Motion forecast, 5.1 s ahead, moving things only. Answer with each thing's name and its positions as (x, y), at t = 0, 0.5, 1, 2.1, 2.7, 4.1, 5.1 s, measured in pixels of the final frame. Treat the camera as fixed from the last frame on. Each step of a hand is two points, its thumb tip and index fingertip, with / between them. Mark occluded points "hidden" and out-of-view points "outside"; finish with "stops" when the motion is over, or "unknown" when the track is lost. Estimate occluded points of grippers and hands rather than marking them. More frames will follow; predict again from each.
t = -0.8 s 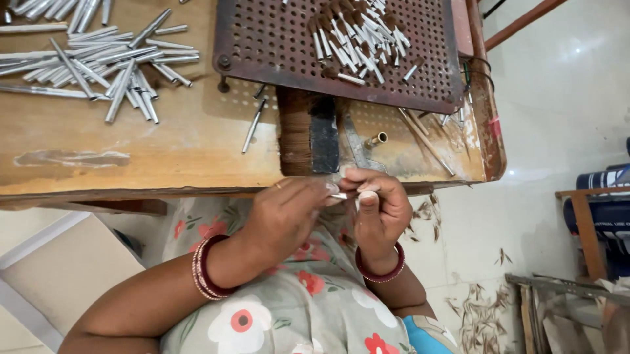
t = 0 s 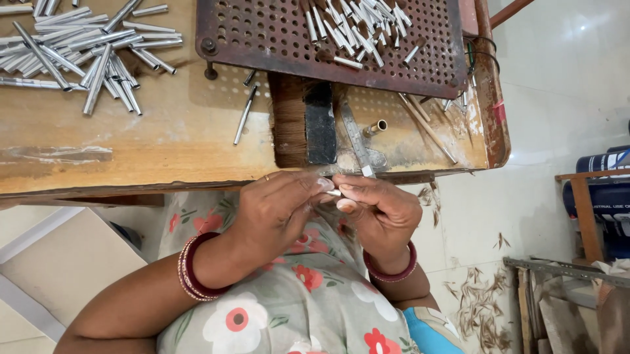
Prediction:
small silver ferrule with bristles: (335, 193) (332, 195) (333, 198) (366, 186) (363, 186) (436, 102) (390, 125)
bunch of brown bristles: hidden hidden hidden outside hidden (49, 277) (99, 242)
left hand: (310, 197)/(321, 181) (321, 198)/(316, 186) (323, 205)/(324, 192) (130, 27)/(128, 22) outside (48, 286)/(36, 301) (107, 272)/(109, 275)
right hand: (345, 199)/(353, 186) (349, 204)/(357, 185) (343, 246)/(351, 180) (376, 194)/(384, 178) (375, 195)/(380, 178) (443, 116)/(422, 104) (394, 134)/(387, 124)

